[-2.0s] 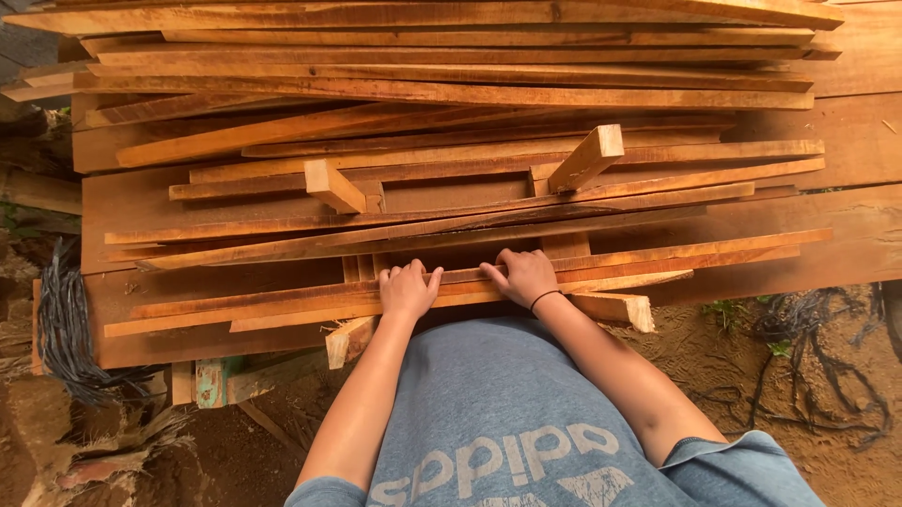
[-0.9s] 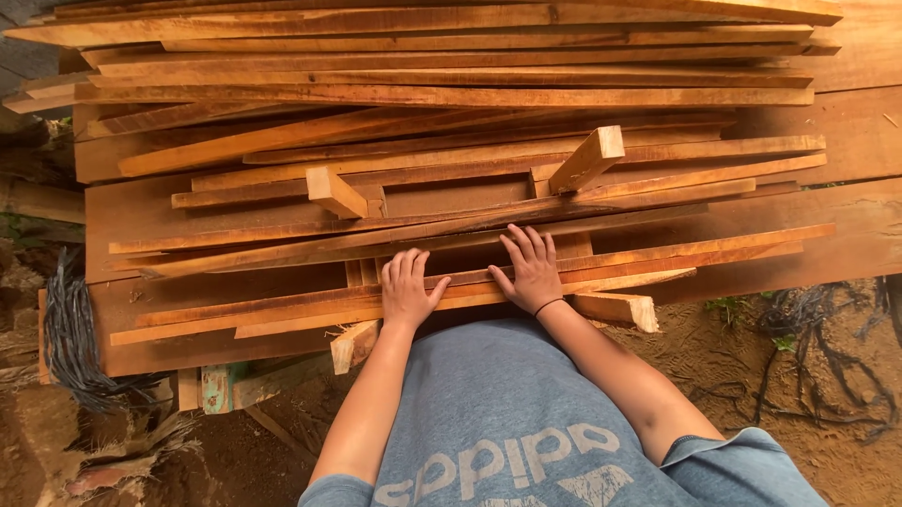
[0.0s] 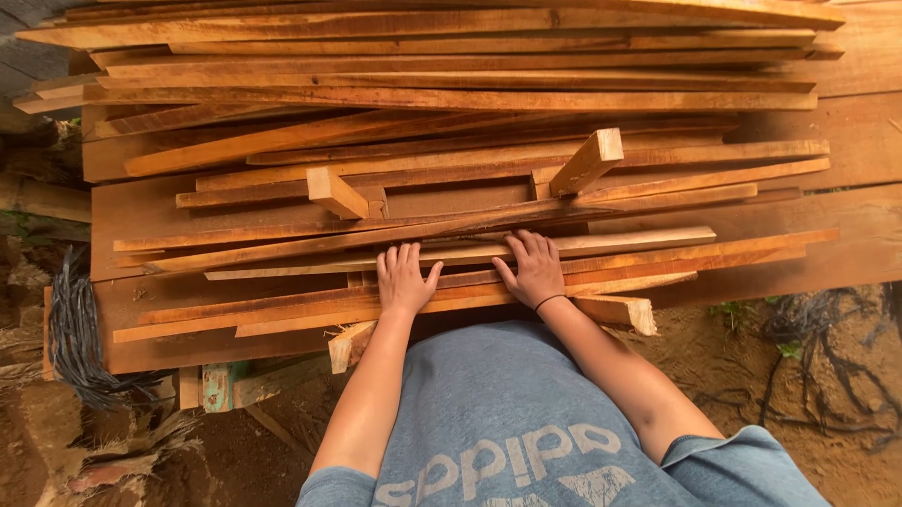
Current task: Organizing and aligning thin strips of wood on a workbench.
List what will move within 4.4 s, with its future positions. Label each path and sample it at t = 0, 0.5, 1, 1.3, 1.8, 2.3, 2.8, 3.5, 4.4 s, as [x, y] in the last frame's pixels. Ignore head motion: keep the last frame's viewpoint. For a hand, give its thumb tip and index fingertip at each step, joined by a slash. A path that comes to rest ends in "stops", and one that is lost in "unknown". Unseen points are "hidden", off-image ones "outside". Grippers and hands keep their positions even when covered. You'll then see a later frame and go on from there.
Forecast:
left hand: [440, 263]/[418, 247] [435, 263]/[419, 255] [435, 268]/[424, 257] [437, 267]/[426, 252] [433, 258]/[422, 263] [435, 270]/[422, 253] [447, 279]/[423, 256] [434, 268]/[427, 263] [432, 244]/[427, 226]
right hand: [495, 260]/[507, 236] [496, 253]/[505, 241] [498, 256]/[501, 236] [500, 255]/[505, 246] [494, 257]/[506, 247] [494, 259]/[506, 240] [496, 259]/[506, 244] [499, 255]/[508, 253] [507, 238]/[508, 211]

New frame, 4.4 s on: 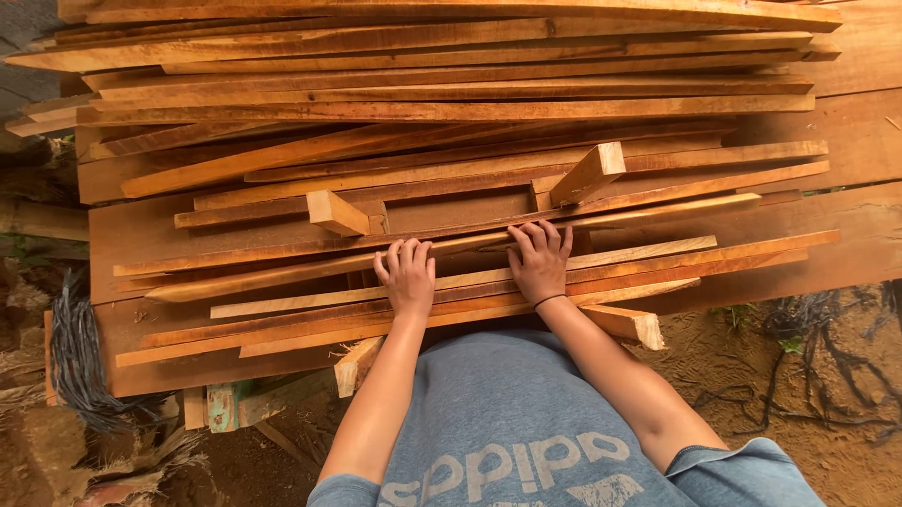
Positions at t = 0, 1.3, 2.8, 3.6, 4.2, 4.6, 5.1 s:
pointed wood strip with dark streak: [457, 244] [474, 316] [464, 312] stops
long reddish wood strip: hidden hidden [457, 253] [453, 261] [453, 264] [465, 262] [470, 265]
left hand: [433, 260]/[428, 243] [440, 335]/[442, 315] [448, 277]/[421, 251] [445, 279]/[421, 255] [434, 280]/[424, 273] [440, 275]/[423, 259] [440, 278]/[425, 264]
right hand: [508, 253]/[509, 227] [528, 325]/[525, 301] [480, 268]/[496, 239] [488, 263]/[498, 251] [482, 264]/[496, 246] [480, 269]/[494, 246] [490, 273]/[499, 253]

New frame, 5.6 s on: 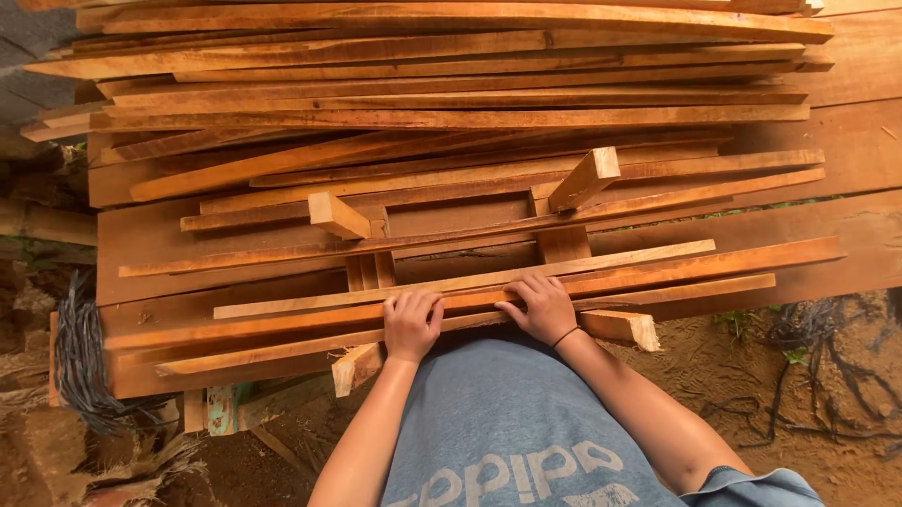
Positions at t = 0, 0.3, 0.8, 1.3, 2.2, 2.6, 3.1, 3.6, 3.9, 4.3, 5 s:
long reddish wood strip: [472, 299] [471, 302] [465, 312] [468, 321] stops
pale tapered wood strip: hidden hidden hidden [462, 275] [462, 275] [462, 275] [462, 275] [453, 290] [456, 283] [461, 304] [463, 303]
long thin bowed wood strip: [474, 231] [474, 231] [474, 231] [474, 231] [479, 234] [477, 253] [477, 251] [486, 247] stops
left hand: [445, 300]/[441, 297] [448, 306]/[439, 300] [438, 300]/[432, 309] [433, 272]/[426, 285] [437, 279]/[433, 280] [438, 275]/[416, 252] [438, 277]/[421, 253] [435, 278]/[426, 273] [436, 279]/[423, 262] [436, 280]/[427, 285] [435, 292]/[430, 290]
right hand: [500, 302]/[507, 288] [495, 322]/[501, 290] [492, 328]/[496, 295] [484, 274]/[494, 272] [459, 254]/[460, 223] [466, 258]/[469, 253] [464, 254]/[462, 246] [477, 265]/[498, 268] [485, 269]/[504, 256] [491, 281]/[500, 275] [488, 299]/[496, 281]

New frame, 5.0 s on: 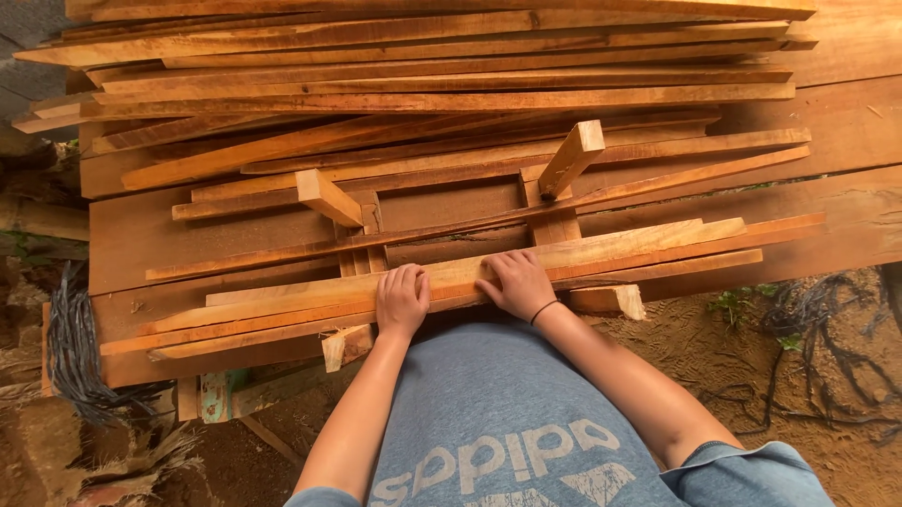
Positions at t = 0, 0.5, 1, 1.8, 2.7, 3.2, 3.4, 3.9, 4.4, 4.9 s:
long thin bowed wood strip: [478, 223] [478, 223] [478, 223] [473, 228] [477, 247] [476, 247] [478, 249] [478, 268] stops
left hand: [426, 275]/[421, 273] [431, 287]/[426, 276] [425, 263]/[423, 270] [418, 252]/[413, 264] [428, 254]/[407, 244] [421, 252]/[408, 246] [419, 251]/[410, 247] [420, 265]/[416, 273] [430, 268]/[425, 271] [440, 281]/[425, 274]
right hand: [478, 281]/[485, 263] [469, 312]/[482, 265] [472, 290]/[477, 271] [471, 240]/[475, 210] [470, 244]/[489, 228] [467, 241]/[494, 244] [473, 239]/[491, 236] [473, 273]/[491, 259] [468, 276]/[478, 257] [467, 325]/[472, 265]

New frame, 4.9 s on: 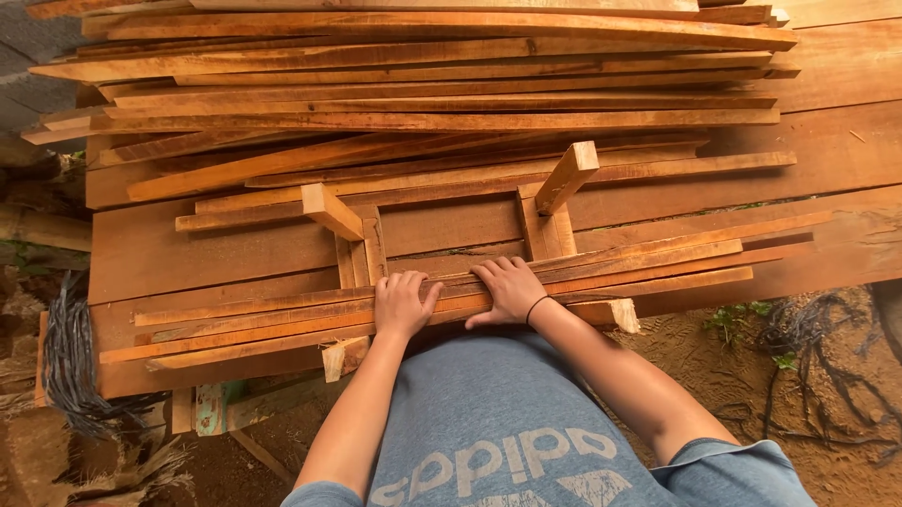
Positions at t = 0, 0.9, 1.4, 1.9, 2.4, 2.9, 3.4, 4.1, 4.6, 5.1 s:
pointed wood strip with dark streak: [454, 315] [457, 311] [452, 311] [447, 315] [440, 314] [441, 315] [451, 271] [462, 260] [459, 270] [467, 312]
long reddish wood strip: [457, 303] [460, 300] [455, 302] [448, 302] [438, 301] [439, 300] [454, 258] [471, 243] [457, 250] [457, 250]
pale tapered wood strip: [451, 290] [454, 286] [449, 288] [442, 290] [435, 289] [436, 288] [447, 248] [461, 232] [446, 239] [446, 239]
long thin bowed wood strip: [479, 276] [483, 275] [478, 275] [471, 276] [461, 275] [462, 276] [471, 234] [493, 218] [478, 225] [478, 225]
left hand: [441, 285]/[426, 278] [432, 323]/[431, 269] [448, 321]/[433, 277] [407, 335]/[440, 334] [401, 322]/[420, 308] [400, 306]/[418, 295] [391, 283]/[409, 276] [439, 279]/[439, 256] [435, 285]/[432, 266] [424, 332]/[424, 315]
right hand: [468, 329]/[473, 270] [493, 316]/[481, 264] [492, 315]/[478, 263] [492, 318]/[479, 266] [487, 316]/[479, 263] [497, 319]/[482, 267] [490, 273]/[476, 226] [486, 276]/[493, 224] [508, 278]/[507, 250] [511, 314]/[511, 298]

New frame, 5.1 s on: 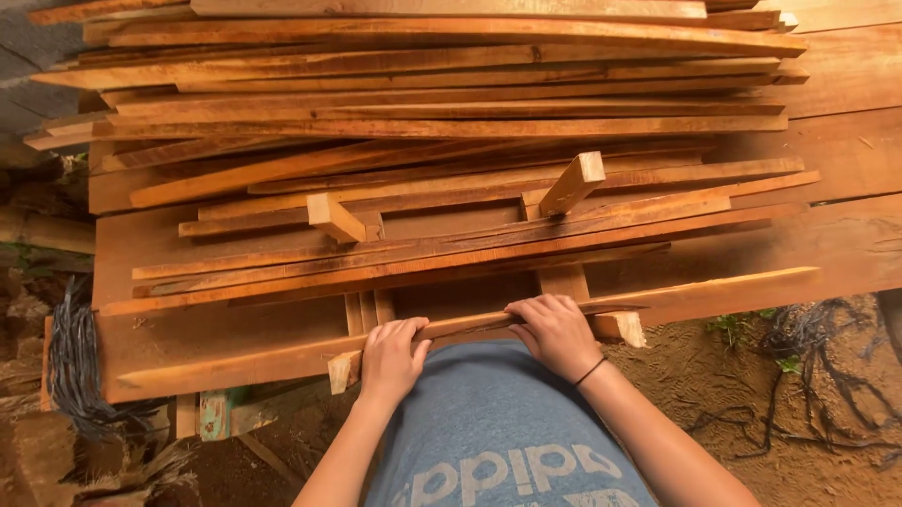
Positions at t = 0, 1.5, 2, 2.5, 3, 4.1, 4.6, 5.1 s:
pointed wood strip with dark streak: [468, 324] [453, 330] [454, 328] [453, 329] [445, 325] stops
short orange tapered wood strip: [451, 276] [451, 276] [451, 276] [451, 276] [451, 276] [461, 310] [452, 307] [458, 312]
left hand: [426, 344]/[426, 326] [446, 325]/[427, 329] [433, 345]/[427, 320] [448, 333]/[430, 327] [426, 310]/[412, 284] [426, 300]/[419, 311] [425, 301]/[419, 303] [436, 313]/[428, 309]
right hand: [512, 326]/[512, 309] [492, 315]/[510, 313] [511, 334]/[511, 302] [498, 324]/[502, 313] [493, 292]/[501, 269] [500, 292]/[511, 304] [484, 306]/[499, 290] [487, 311]/[498, 300]

